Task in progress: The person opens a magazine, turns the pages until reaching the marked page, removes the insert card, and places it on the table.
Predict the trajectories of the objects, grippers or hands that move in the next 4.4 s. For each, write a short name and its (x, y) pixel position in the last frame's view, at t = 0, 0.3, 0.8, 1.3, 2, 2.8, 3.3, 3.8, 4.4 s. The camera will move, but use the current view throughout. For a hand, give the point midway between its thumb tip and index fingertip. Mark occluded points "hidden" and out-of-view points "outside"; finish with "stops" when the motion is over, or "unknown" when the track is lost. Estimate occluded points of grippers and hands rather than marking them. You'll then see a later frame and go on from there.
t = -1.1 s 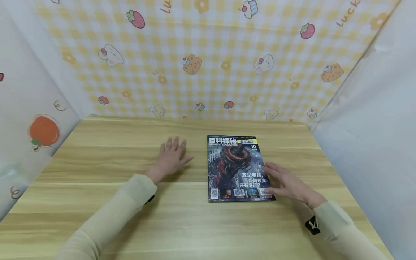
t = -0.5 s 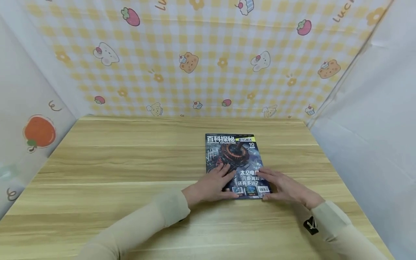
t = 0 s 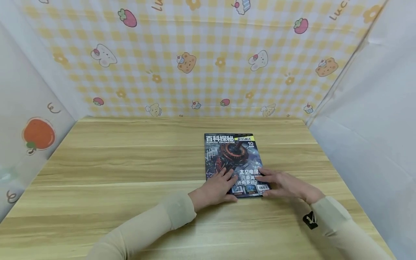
science magazine with dark cover: (235, 165) (234, 164) (234, 164) (233, 164) (229, 163) (203, 160) stops
left hand: (236, 189) (236, 188) (237, 189) (251, 181) (218, 151) (143, 150) (158, 174) (157, 184) (218, 187)
right hand: (258, 188) (259, 189) (261, 184) (261, 176) (252, 191) (255, 188) (260, 186) (264, 191) (265, 190)

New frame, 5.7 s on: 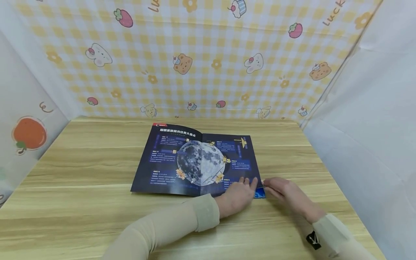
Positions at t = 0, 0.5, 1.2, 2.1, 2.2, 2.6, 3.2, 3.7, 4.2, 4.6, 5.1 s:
left hand: (252, 186) (253, 186) (238, 177) (198, 175) (191, 175) (173, 178) (178, 180) (177, 180) (196, 176) (233, 187) (244, 182)
right hand: (263, 190) (257, 195) (255, 194) (255, 194) (255, 194) (256, 193) (258, 190) (259, 189) (260, 186) (261, 184) (260, 180)

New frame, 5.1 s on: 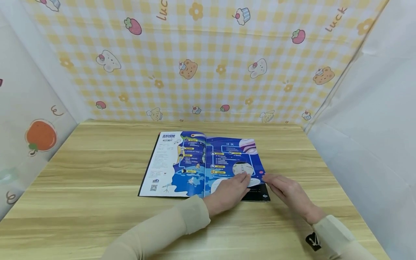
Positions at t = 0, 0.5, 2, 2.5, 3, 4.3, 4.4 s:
left hand: (249, 184) (247, 175) (235, 183) (218, 182) (215, 183) (169, 191) (168, 192)
right hand: (264, 183) (266, 177) (258, 194) stops

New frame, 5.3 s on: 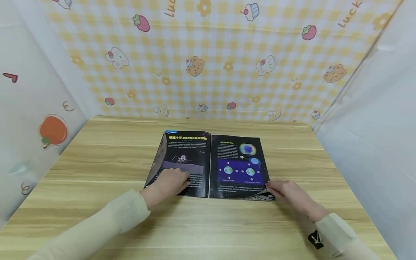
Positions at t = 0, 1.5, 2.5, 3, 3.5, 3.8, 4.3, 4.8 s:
left hand: (184, 183) (260, 182) (248, 184) (238, 181) (234, 178) (225, 170) (200, 174) (175, 180)

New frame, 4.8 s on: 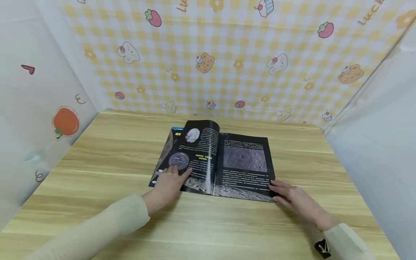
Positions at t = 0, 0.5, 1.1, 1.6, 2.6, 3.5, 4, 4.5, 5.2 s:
left hand: (181, 176) (180, 179) (188, 179) (223, 178) (270, 189) (250, 181) (230, 179) (214, 182) (178, 182)

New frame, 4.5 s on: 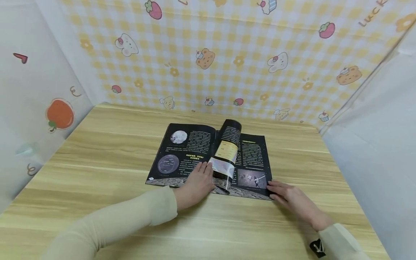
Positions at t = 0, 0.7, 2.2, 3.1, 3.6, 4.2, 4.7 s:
left hand: (211, 180) (174, 179) (212, 175) (259, 188) (263, 178) (250, 179) (224, 179)
right hand: (268, 192) (268, 191) (270, 191) (273, 189) (274, 187) (265, 192) (265, 191)

